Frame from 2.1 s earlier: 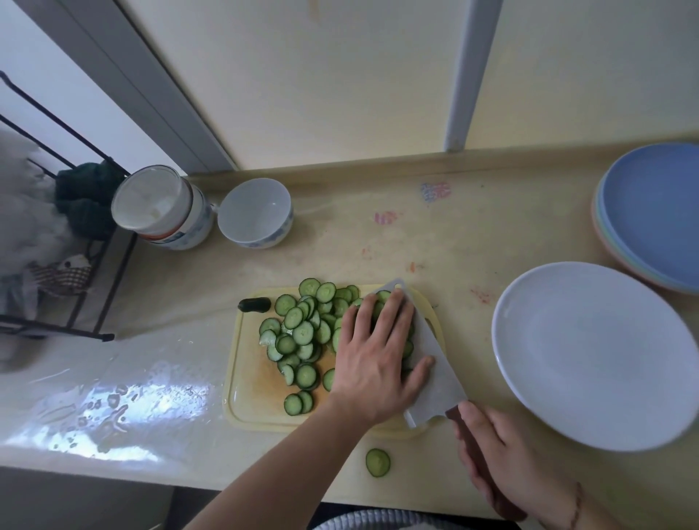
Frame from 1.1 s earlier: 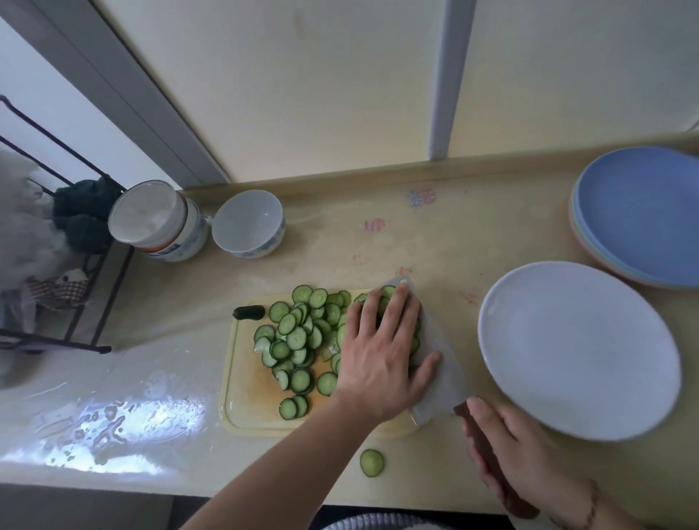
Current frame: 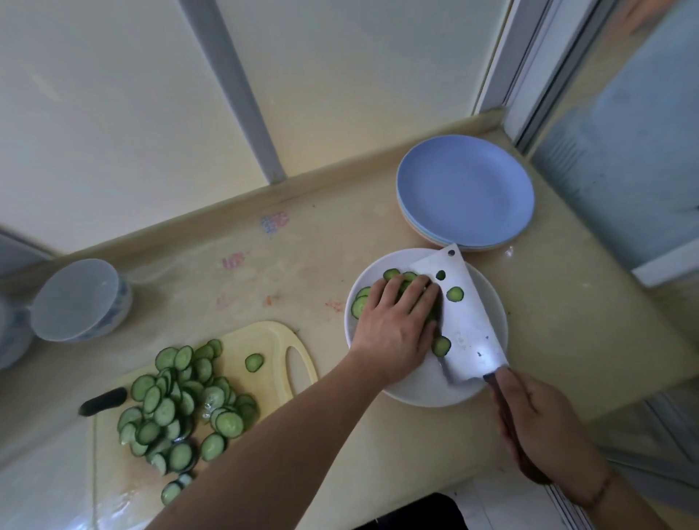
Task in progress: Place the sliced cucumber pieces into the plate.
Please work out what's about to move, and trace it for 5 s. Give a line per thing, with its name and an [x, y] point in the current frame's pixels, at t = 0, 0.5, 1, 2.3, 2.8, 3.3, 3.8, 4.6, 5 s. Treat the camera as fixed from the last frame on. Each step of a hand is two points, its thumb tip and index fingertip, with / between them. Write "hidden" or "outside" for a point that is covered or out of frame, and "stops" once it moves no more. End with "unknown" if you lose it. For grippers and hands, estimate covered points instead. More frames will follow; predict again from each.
cleaver with wooden handle: [472, 339] [485, 333] [483, 348] [311, 379] [258, 402] [248, 408] [277, 403] [381, 347] [482, 340]
bunch of cucumber slices: [393, 304] [394, 309] [381, 320] stops
bunch of cucumber slices: [218, 404] [218, 404] [218, 404] [232, 401] [230, 401] [225, 394] [247, 391] [346, 329] [443, 308]
left hand: [431, 318]/[428, 287] [432, 336]/[428, 315] [464, 326]/[462, 291] [204, 369]/[197, 334] [235, 399]/[213, 351] [244, 393]/[211, 349] [269, 387]/[237, 345] [371, 332]/[348, 280] [461, 316]/[458, 298]
right hand: [502, 368]/[497, 415] [516, 365]/[507, 404] [503, 379]/[490, 416] [335, 405]/[347, 445] [278, 434]/[286, 466] [263, 437]/[278, 466] [292, 434]/[308, 463] [394, 386]/[406, 425] [493, 379]/[498, 429]

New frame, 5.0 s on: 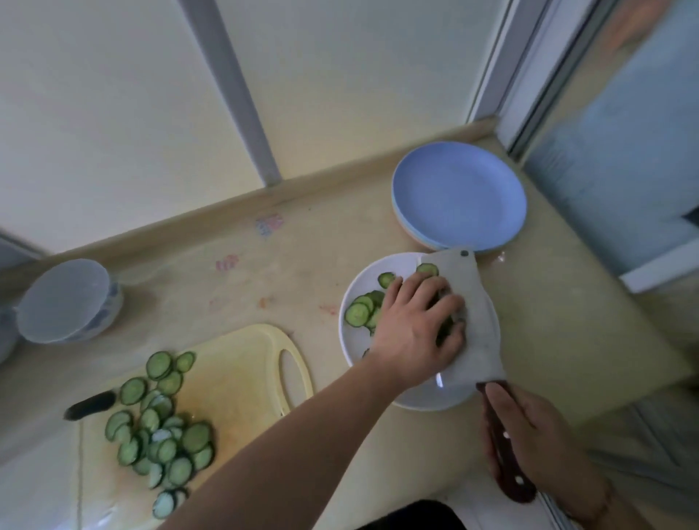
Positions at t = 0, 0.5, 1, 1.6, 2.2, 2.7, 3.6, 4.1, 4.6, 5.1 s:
cleaver with wooden handle: [475, 344] [503, 345] [509, 355] [430, 330] [256, 382] [224, 397] [205, 389] [210, 408] [194, 432] [239, 414]
bunch of cucumber slices: [437, 311] [426, 317] [423, 311] [384, 339] stops
bunch of cucumber slices: [155, 432] [155, 432] [155, 432] [155, 432] [190, 421] [184, 417] [184, 418] [177, 418] [177, 419] [216, 400]
left hand: [455, 320]/[452, 302] [450, 326]/[446, 324] [451, 332]/[450, 300] [370, 346]/[366, 308] [184, 391]/[165, 356] [196, 422]/[154, 384] [192, 420]/[147, 388] [192, 419]/[142, 385] [193, 416]/[143, 383] [229, 396]/[185, 359]
right hand: [486, 382]/[490, 432] [523, 388]/[528, 435] [538, 406]/[547, 448] [454, 392]/[455, 419] [281, 411]/[297, 442] [255, 419]/[276, 441] [241, 398]/[270, 421] [235, 425]/[263, 440] [212, 456]/[237, 473] [261, 434]/[284, 453]

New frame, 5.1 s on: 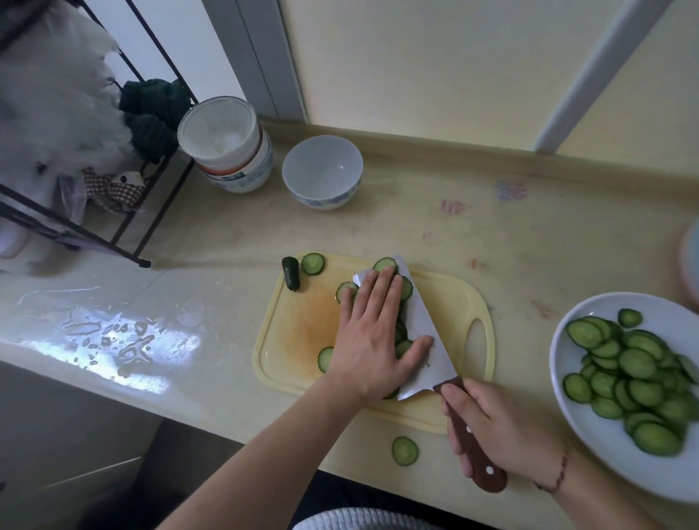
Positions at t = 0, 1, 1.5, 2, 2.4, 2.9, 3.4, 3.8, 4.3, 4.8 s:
cleaver with wooden handle: [426, 352] outside outside outside outside outside outside outside outside [593, 367]
bunch of cucumber slices: [388, 322] [636, 352] [665, 401] [646, 411] [634, 407] [620, 411] [622, 411] [618, 409] [620, 398] [632, 374]
left hand: [426, 331]/[394, 274] outside/[693, 316] outside outside outside outside outside outside outside [434, 299]/[425, 269]
right hand: [444, 383]/[453, 413] outside/[696, 505] outside outside outside outside outside outside unknown

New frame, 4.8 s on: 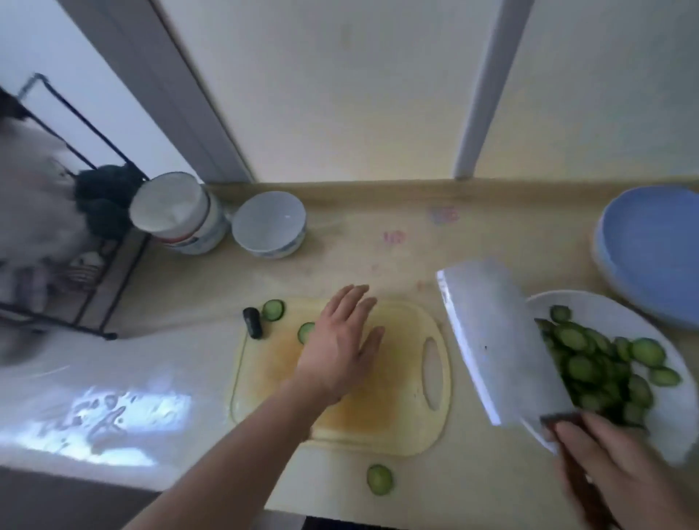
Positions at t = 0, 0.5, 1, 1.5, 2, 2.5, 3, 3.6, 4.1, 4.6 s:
cleaver with wooden handle: [513, 366] [371, 341] [358, 349] [350, 372] [341, 381] [359, 388] [422, 383] [663, 439] [670, 419] outside
small bunch of cucumber slices: [308, 339] [308, 378] [301, 380] [307, 381] [310, 369] [335, 351] [400, 347] [624, 378] [596, 363] [584, 385]
left hand: [380, 326]/[371, 299] [280, 337]/[283, 323] [315, 402]/[297, 355] [328, 416]/[294, 353] [339, 393]/[304, 334] [357, 357]/[335, 315] [423, 371]/[412, 313] [636, 389]/[651, 356] [585, 367]/[596, 343] [621, 375]/[626, 366]
right hand: [565, 411]/[552, 424] [405, 372]/[410, 394] [390, 372]/[403, 397] [382, 397]/[402, 423] [364, 404]/[377, 425] [381, 398]/[396, 423] [452, 400]/[464, 429] outside/[680, 494] outside outside

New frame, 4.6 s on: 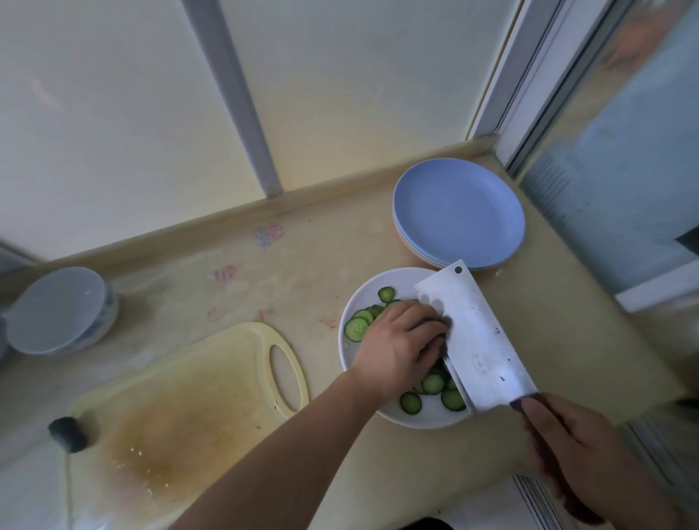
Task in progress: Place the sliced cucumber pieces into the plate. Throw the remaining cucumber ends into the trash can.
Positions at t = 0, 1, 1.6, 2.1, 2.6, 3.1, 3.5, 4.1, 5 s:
cleaver with wooden handle: [487, 355] [475, 342] [461, 341] [389, 339] [210, 375] [221, 369] [206, 378] [213, 380] [228, 363]
small bunch of cucumber slices: [421, 350] [387, 343] stops
dark green cucumber end: [68, 434] [68, 434] [68, 434] [68, 434] [68, 434] [66, 429] [92, 435] [128, 483] [124, 490]
single cucumber slice: outside outside outside outside outside outside outside outside [176, 469]
left hand: [436, 333]/[439, 323] [345, 359]/[339, 337] [342, 354]/[343, 327] [289, 361]/[284, 324] [77, 420]/[61, 394] [87, 433]/[61, 412] [96, 447]/[89, 416] [127, 514]/[129, 467] [167, 492]/[112, 456]
right hand: [525, 402]/[521, 430] [513, 386]/[514, 409] [508, 400]/[522, 429] [431, 418]/[425, 405] [242, 391]/[259, 403] [245, 389]/[263, 383] [231, 415]/[245, 394] outside [278, 407]/[279, 376]

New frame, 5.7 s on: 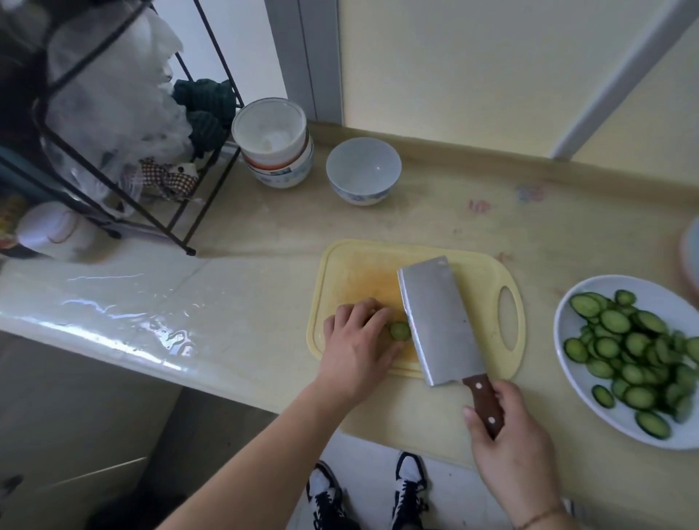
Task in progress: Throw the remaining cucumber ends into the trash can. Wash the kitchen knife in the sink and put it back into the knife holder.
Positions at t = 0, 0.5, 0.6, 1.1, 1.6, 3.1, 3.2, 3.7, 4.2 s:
cleaver with wooden handle: [448, 339] [408, 336] [400, 333] [379, 305] hidden [376, 312] [376, 312] [381, 307] [273, 328]
dark green cucumber end: [384, 339] [333, 359] [322, 364] [261, 388] outside hidden hidden hidden hidden
single cucumber slice: [400, 330] [341, 345] [328, 348] [260, 365] outside hidden hidden hidden hidden
left hand: [400, 340]/[391, 311] [369, 332]/[379, 322] [355, 325]/[364, 317] [250, 369]/[261, 354] outside [287, 328]/[289, 313] [336, 317]/[336, 296] [366, 312]/[373, 300] [285, 312]/[290, 300]
right hand: [465, 412]/[481, 387] [431, 410]/[447, 383] [428, 401]/[443, 372] [399, 353]/[424, 330] outside [378, 324]/[379, 315] [422, 329]/[432, 312] [421, 355]/[428, 333] [341, 329]/[317, 303]

